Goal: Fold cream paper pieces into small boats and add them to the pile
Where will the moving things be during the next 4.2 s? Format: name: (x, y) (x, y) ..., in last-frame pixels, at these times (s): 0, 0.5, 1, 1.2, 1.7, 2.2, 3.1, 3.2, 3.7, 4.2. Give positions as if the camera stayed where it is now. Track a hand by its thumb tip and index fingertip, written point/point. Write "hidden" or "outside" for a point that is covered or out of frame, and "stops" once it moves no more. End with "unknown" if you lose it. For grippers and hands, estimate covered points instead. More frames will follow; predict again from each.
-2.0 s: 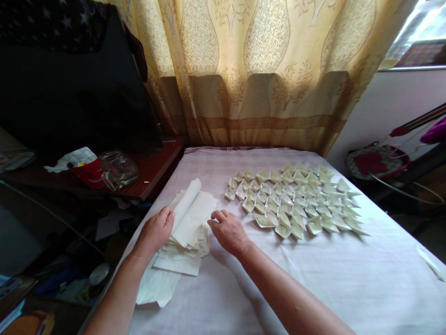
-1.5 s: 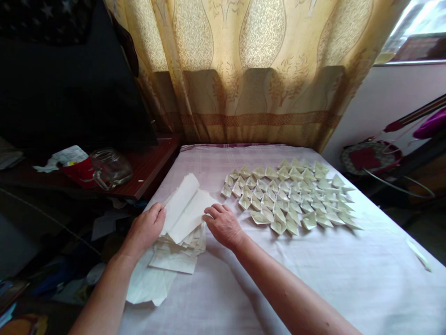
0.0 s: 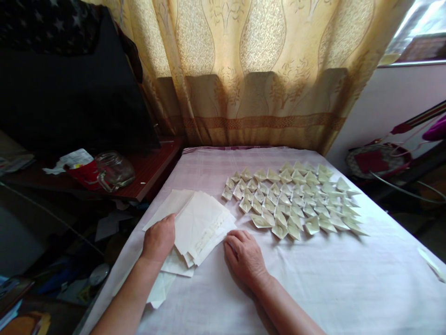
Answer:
cream paper sheet: hidden hidden hidden hidden hidden (211, 226) (221, 232) (222, 231) (222, 234) (251, 252)
left hand: (170, 223)/(175, 217) (199, 243)/(200, 230) (192, 229)/(189, 236) (194, 231)/(188, 236) (199, 226)/(196, 238) (179, 215)/(178, 223) (209, 239)/(208, 229) (212, 241)/(209, 229) (213, 247)/(209, 223) (198, 224)/(193, 210)
right hand: (227, 244)/(223, 243) (226, 246)/(222, 247) (228, 240)/(221, 236) (222, 232)/(217, 231) (214, 220)/(212, 233) (224, 234)/(221, 240) (227, 233)/(229, 245) (228, 233)/(230, 245) (225, 232)/(234, 244) (266, 254)/(281, 275)

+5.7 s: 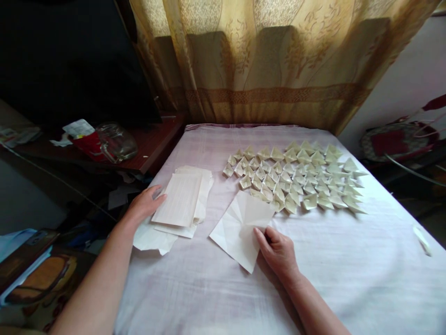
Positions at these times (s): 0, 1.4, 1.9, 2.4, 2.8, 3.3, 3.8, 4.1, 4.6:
cream paper sheet: (242, 229) (249, 231) (250, 238) (256, 237) (256, 237) (254, 239) stops
left hand: (163, 194)/(161, 186) (234, 261)/(243, 251) (232, 232)/(233, 223) (242, 250)/(244, 210) (238, 248)/(249, 220) (242, 239)/(251, 228) (255, 267)/(262, 245) (255, 264)/(262, 244) (256, 263)/(262, 244)
right hand: (257, 230)/(267, 247) (271, 260)/(261, 258) (274, 239)/(273, 248) (281, 244)/(273, 242) (278, 245)/(277, 255) (275, 243)/(278, 259) (274, 244)/(273, 225) (271, 242)/(266, 241) (271, 241)/(267, 241)

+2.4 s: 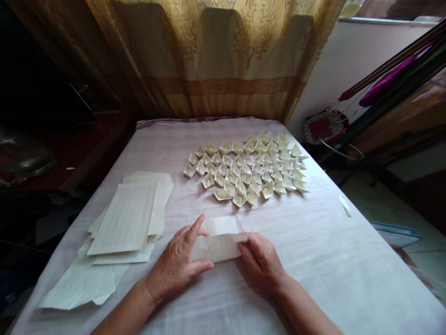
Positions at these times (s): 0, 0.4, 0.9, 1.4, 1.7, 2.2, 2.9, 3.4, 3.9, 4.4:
cream paper sheet: (219, 242) (219, 243) (218, 245) (218, 244) (217, 242) (218, 243) (220, 243) (213, 239) (209, 228) (209, 225)
left hand: (208, 258)/(204, 216) (201, 260)/(207, 229) (204, 248)/(213, 233) (221, 273)/(227, 247) (221, 270)/(227, 247) (222, 269)/(227, 247) (223, 267)/(226, 247) (218, 263)/(220, 239) (212, 246)/(217, 228) (206, 239)/(217, 227)
right hand: (243, 244)/(236, 244) (240, 245)/(240, 256) (239, 243)/(242, 259) (238, 243)/(235, 224) (235, 242)/(230, 242) (235, 241)/(231, 242) (232, 229)/(231, 224) (226, 221)/(226, 225) (225, 222)/(219, 217) (216, 237)/(219, 239)

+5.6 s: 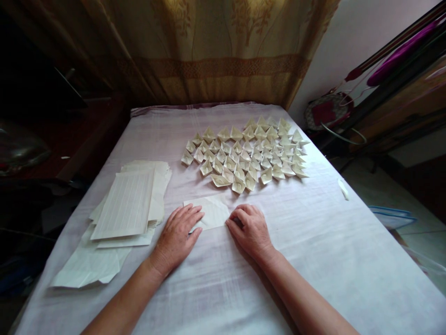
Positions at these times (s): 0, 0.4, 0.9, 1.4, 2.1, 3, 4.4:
left hand: (198, 227)/(205, 214) (185, 228)/(195, 219) (210, 230)/(212, 229) (211, 225)/(213, 230) (204, 224)/(208, 228) (191, 228)/(191, 210) (205, 241)/(209, 226)
right hand: (229, 219)/(231, 222) (229, 219)/(231, 222) (229, 219)/(231, 222) (235, 226)/(226, 219) (224, 231)/(220, 228) (221, 219)/(223, 226) (219, 214)/(222, 222)

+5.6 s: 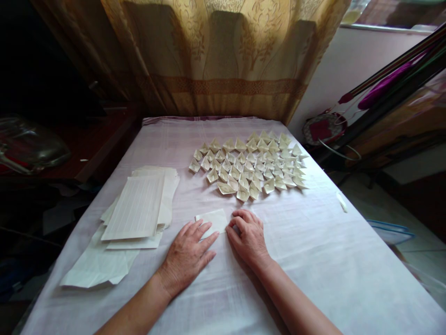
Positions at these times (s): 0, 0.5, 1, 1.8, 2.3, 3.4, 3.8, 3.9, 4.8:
left hand: (213, 250)/(218, 234) (196, 260)/(205, 239) (201, 248)/(201, 229) (201, 240)/(200, 227) (201, 247)/(207, 234) (209, 250)/(212, 235) (209, 248)/(213, 234) (209, 248)/(214, 234) (199, 234)/(198, 224)
right hand: (231, 226)/(230, 228) (231, 226)/(230, 228) (231, 226)/(230, 229) (220, 244)/(212, 241) (212, 254)/(209, 234) (211, 233)/(211, 214) (215, 241)/(212, 221) (213, 232)/(211, 214) (215, 232)/(212, 223)

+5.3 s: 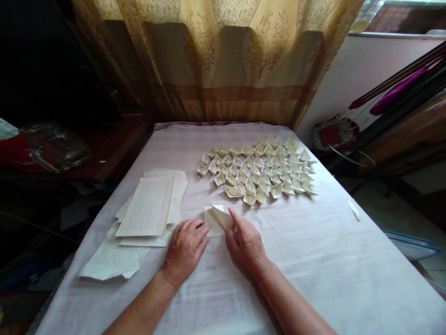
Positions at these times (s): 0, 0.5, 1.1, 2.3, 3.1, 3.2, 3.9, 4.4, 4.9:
cream paper sheet: (216, 221) (222, 219) (213, 220) (216, 230) stops
left hand: (206, 237)/(209, 229) (206, 236)/(210, 229) (208, 238)/(211, 223) (209, 239)/(212, 238) (210, 230)/(214, 224) (211, 233)/(216, 227) (214, 241)/(219, 229) (213, 241)/(218, 229) (215, 254)/(216, 231)
right hand: (231, 229)/(226, 210) (244, 231)/(232, 219) (221, 235)/(216, 229) (227, 240)/(223, 239) (226, 227)/(225, 233) (225, 227)/(224, 232) (224, 226)/(223, 232) (229, 232)/(228, 232) (228, 236)/(226, 237)

